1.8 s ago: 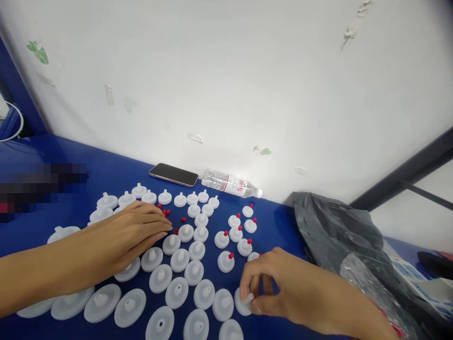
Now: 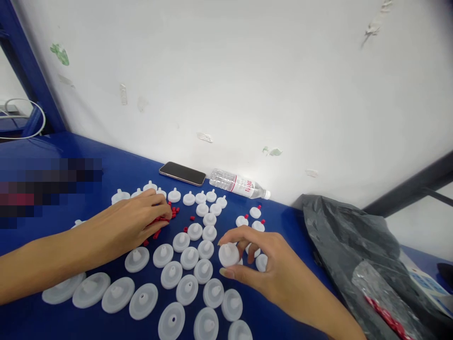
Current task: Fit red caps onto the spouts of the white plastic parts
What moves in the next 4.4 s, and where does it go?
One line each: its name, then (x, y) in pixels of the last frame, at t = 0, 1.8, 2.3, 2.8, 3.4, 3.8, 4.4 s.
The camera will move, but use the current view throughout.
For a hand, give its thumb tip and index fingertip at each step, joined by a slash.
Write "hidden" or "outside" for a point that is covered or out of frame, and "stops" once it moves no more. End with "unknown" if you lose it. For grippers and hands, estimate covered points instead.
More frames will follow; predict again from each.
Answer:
white plastic spouted disc: (229, 254) hidden hidden (249, 229) (267, 246) stops
small red cap: hidden hidden hidden (250, 225) (264, 234) (274, 240) (274, 240)

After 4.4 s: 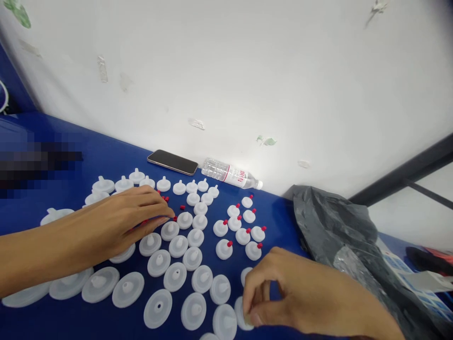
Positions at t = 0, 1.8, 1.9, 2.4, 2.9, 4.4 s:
white plastic spouted disc: (243, 314) (235, 292) (235, 292) (235, 289) (222, 250) (183, 255)
left hand: (158, 220)/(173, 222) (156, 217)/(160, 230) (156, 217)/(160, 230) (151, 219)/(152, 232) (152, 211)/(160, 213) (112, 257)/(164, 259)
right hand: (250, 332)/(242, 336) (238, 304)/(233, 306) (238, 304)/(234, 305) (237, 301)/(232, 303) (225, 247)/(224, 258) (177, 263)/(179, 243)

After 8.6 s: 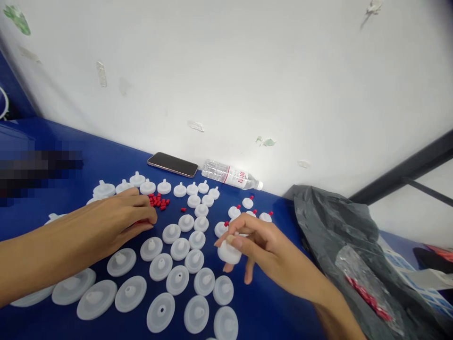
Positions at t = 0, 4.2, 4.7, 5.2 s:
white plastic spouted disc: (229, 250) (269, 231) stops
white plastic spouted disc: (224, 290) (224, 290) (220, 291) (226, 260)
left hand: (149, 217)/(149, 226) (133, 210)/(149, 230) (136, 210)/(140, 228) (148, 214)/(169, 221)
right hand: (226, 237)/(224, 245) (268, 211)/(270, 228) (223, 297)/(220, 292) (229, 259)/(228, 262)

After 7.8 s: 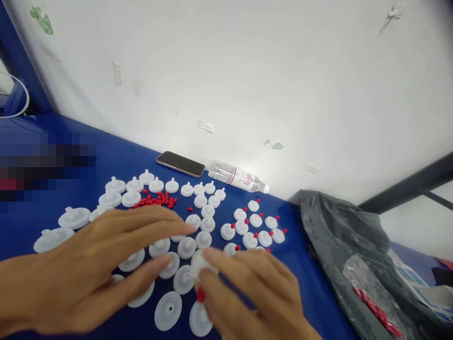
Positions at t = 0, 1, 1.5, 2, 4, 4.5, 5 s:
white plastic spouted disc: (203, 269) (240, 268) stops
white plastic spouted disc: hidden (234, 330) (237, 307) (237, 236) hidden hidden (203, 266)
small red cap: (201, 295) (244, 261) (244, 261) (244, 261) (244, 261) (244, 261) hidden
small red cap: (190, 209) (190, 209) hidden hidden hidden hidden (206, 290)
right hand: (211, 281)/(198, 282) outside/(233, 334) (241, 309)/(240, 309) (232, 238)/(228, 232) unknown

